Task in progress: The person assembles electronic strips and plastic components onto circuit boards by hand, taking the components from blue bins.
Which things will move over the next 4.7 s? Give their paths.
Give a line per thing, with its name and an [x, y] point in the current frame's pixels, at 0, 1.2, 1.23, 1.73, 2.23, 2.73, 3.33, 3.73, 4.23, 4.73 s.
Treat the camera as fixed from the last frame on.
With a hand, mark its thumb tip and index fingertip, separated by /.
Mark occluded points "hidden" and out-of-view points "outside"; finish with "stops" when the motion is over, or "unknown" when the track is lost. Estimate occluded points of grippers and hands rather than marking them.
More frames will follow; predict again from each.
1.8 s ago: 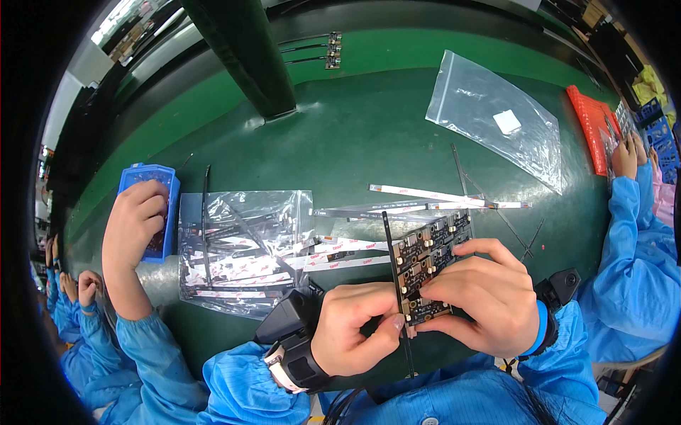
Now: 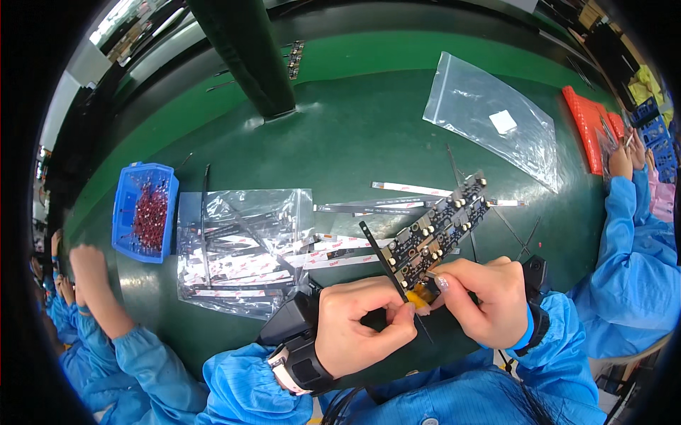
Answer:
black circuit board panel with edge rail: [431, 236] [421, 243] [422, 243] [431, 252] [425, 258] [407, 250] [422, 241] [420, 229] [424, 233] [426, 231]
two-section black circuit board strip: [455, 232] [452, 233] [453, 233] [483, 242] [464, 266] [452, 259] hidden hidden hidden hidden
piece of yellow tape: [416, 299] [415, 307] [416, 307] [410, 310] [398, 318] [397, 312] [402, 305] [407, 286] [404, 289] [409, 292]
left hand: [406, 311]/[402, 314] [397, 327]/[413, 319] [396, 327]/[413, 318] [386, 330]/[401, 325] [382, 333]/[386, 334] [372, 330]/[390, 326] [381, 311]/[403, 308] [390, 295]/[415, 280] [408, 293]/[418, 299] [400, 301]/[419, 297]
right hand: [438, 284]/[433, 279] [451, 266]/[433, 277] [451, 266]/[432, 277] [460, 263]/[434, 273] [469, 253]/[444, 267] [470, 252]/[460, 252] [465, 297]/[464, 274] [452, 286]/[464, 280] [437, 291]/[435, 274] [437, 297]/[430, 282]

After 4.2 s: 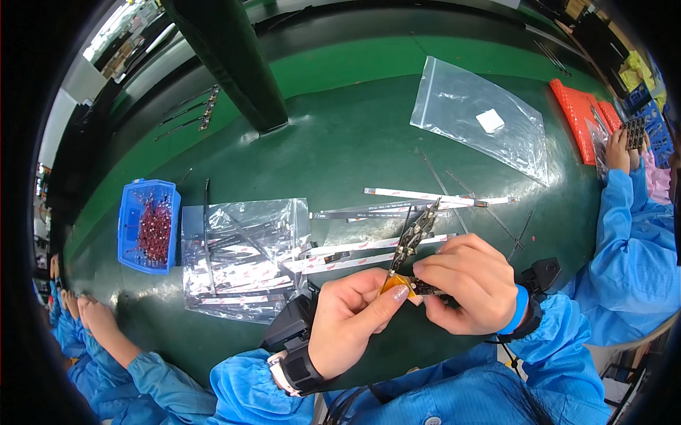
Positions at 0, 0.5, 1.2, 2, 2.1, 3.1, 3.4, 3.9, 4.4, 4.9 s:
black circuit board panel with edge rail: [414, 234] [415, 229] [423, 237] [452, 191] [454, 196] [438, 217] [448, 211] stops
two-section black circuit board strip: hidden hidden [460, 250] [494, 208] [494, 210] [479, 219] [488, 217] [494, 216] [487, 217] [481, 216]
small single black circuit board: [425, 287] [421, 284] [445, 290] stops
piece of yellow tape: [398, 287] [402, 290] [380, 309] [368, 241] [367, 245] [373, 279] [368, 273] [373, 267] [375, 263] [384, 266]
left hand: [402, 291]/[412, 296] [393, 298]/[412, 294] [371, 310]/[392, 307] [348, 271]/[326, 228] [358, 270]/[356, 245] [397, 288]/[383, 253] [374, 273]/[376, 246] [378, 278]/[355, 240] [376, 276]/[352, 236] [374, 273]/[369, 240]
right hand: [431, 288]/[425, 271] [431, 294]/[423, 280] [472, 230]/[462, 231] [499, 199]/[486, 195] [502, 203]/[488, 197] [484, 216]/[476, 210] [492, 212]/[482, 207] [503, 203]/[486, 200] [496, 203]/[481, 198] [490, 209]/[478, 203]

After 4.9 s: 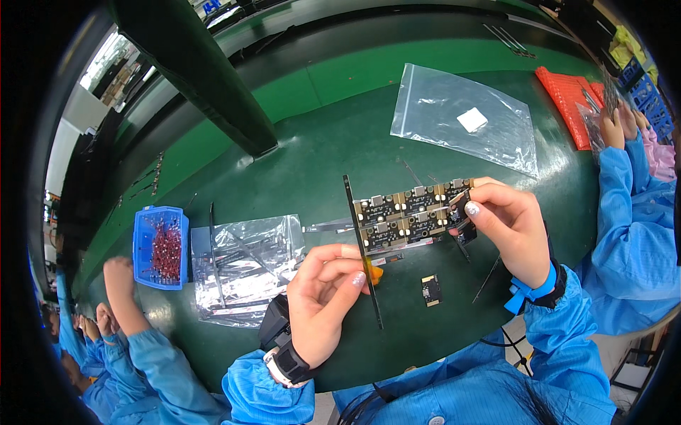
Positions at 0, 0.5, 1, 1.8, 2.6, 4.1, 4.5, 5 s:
black circuit board panel with edge rail: [410, 216] [401, 224] [396, 275] [403, 302] stops
two-section black circuit board strip: [461, 218] [453, 218] [454, 260] [437, 277] [427, 195] [432, 203] [429, 209] [408, 276]
white and black flex cable: hidden hidden hidden hidden hidden [365, 253] [365, 259] [305, 229]
piece of yellow tape: [372, 272] [360, 273] [381, 330] [372, 350] stops
left hand: [361, 279]/[355, 249] [362, 284]/[350, 240] [342, 274]/[330, 229] [386, 268]/[396, 246] [401, 270]/[414, 247] [379, 248]/[367, 206] [386, 256]/[368, 210] [307, 229]/[272, 189]
right hand: [468, 210]/[456, 205] [460, 209]/[449, 209] [448, 250]/[440, 247] [449, 277]/[443, 270] [435, 179]/[417, 181] [439, 204]/[432, 193] [434, 211]/[432, 207] [411, 288]/[402, 278]

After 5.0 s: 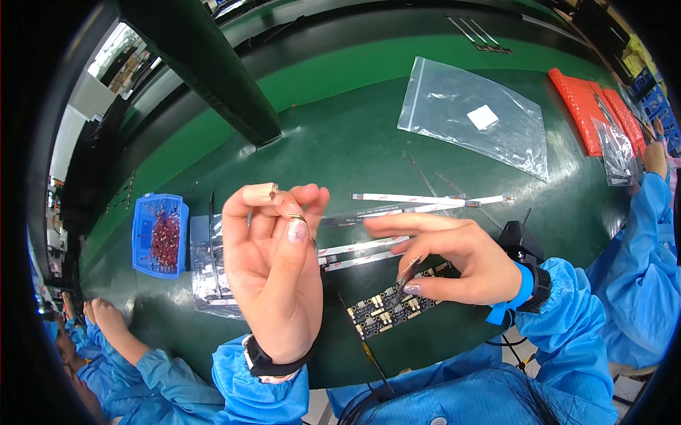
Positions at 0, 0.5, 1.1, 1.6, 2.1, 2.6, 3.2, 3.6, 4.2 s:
two-section black circuit board strip: [409, 276] [397, 272] [396, 270] [423, 230] [419, 236] [427, 221] [413, 228] [407, 241] [411, 251]
white and black flex cable: [301, 223] [398, 206] [362, 234] [411, 165] [399, 171] [301, 207] [299, 230] [302, 230] [305, 224]
left hand: [304, 223]/[269, 179] [396, 211]/[367, 158] [337, 184]/[317, 157] [382, 266]/[376, 225] [412, 285]/[407, 257] [372, 255]/[368, 238] [368, 245]/[356, 229] [383, 255]/[354, 226] [386, 263]/[357, 229]
right hand: [411, 289]/[402, 278] [405, 291]/[396, 276] [404, 281]/[391, 273] [426, 239]/[420, 236] [422, 239]/[415, 235] [440, 223]/[432, 207] [417, 243]/[419, 231] [403, 264]/[413, 244] [400, 270]/[415, 255]

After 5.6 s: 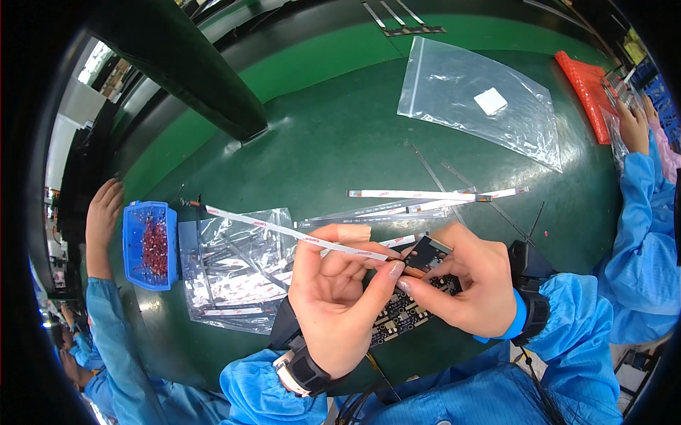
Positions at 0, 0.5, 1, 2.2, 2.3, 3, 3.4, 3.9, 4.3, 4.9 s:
two-section black circuit board strip: [421, 260] [420, 262] [420, 261] [425, 271] [425, 270] [486, 154] [478, 156] [474, 165] [463, 178] [452, 198]
white and black flex cable: [296, 234] [286, 239] [297, 230] [285, 249] [285, 249] [435, 87] [417, 87] [416, 98] [398, 118] [386, 148]
white and black flex cable: [394, 242] [394, 242] [394, 242] [394, 242] [394, 242] [394, 242] [394, 242] [403, 255] [390, 255] [380, 259]
left hand: [395, 273]/[355, 230] [395, 267]/[364, 238] [395, 270]/[351, 212] [402, 288]/[359, 243] [401, 288]/[358, 242] [404, 285]/[411, 263] [439, 275]/[452, 251] [423, 252]/[424, 213] [413, 256]/[406, 223] [402, 251]/[380, 203]
right hand: [407, 281]/[414, 250] [403, 282]/[414, 255] [408, 278]/[410, 239] [413, 286]/[404, 242] [413, 286]/[404, 242] [479, 166]/[476, 124] [472, 167]/[469, 127] [471, 176]/[466, 134] [459, 191]/[453, 147] [445, 215]/[442, 168]

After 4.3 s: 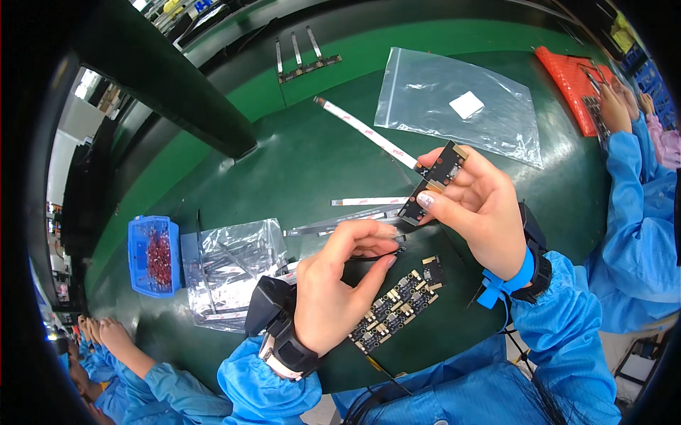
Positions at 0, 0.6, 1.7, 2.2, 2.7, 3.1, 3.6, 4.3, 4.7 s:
two-section black circuit board strip: [432, 184] [423, 203] [416, 222] [418, 219] [417, 221] [417, 224] [422, 216] [415, 233] [415, 234]
white and black flex cable: [367, 133] [359, 161] [342, 185] [346, 183] [345, 184] [328, 187] [354, 180] [343, 199] [344, 203]
white and black flex cable: [364, 258] [354, 262] [343, 274] [358, 258] [366, 245] [346, 271] [315, 269] [343, 281] [340, 282]
left hand: [391, 259]/[381, 229] [378, 254]/[355, 212] [375, 266]/[366, 221] [357, 248]/[366, 214] [370, 261]/[372, 232] [375, 276]/[352, 217] [349, 269]/[310, 204] [384, 275]/[362, 212] [379, 282]/[355, 217]
right hand: [427, 197]/[422, 155] [415, 219]/[412, 175] [410, 240]/[402, 202] [412, 239]/[404, 194] [412, 242]/[403, 199] [407, 246]/[401, 206] [412, 233]/[408, 198] [411, 254]/[400, 213] [410, 259]/[397, 217]

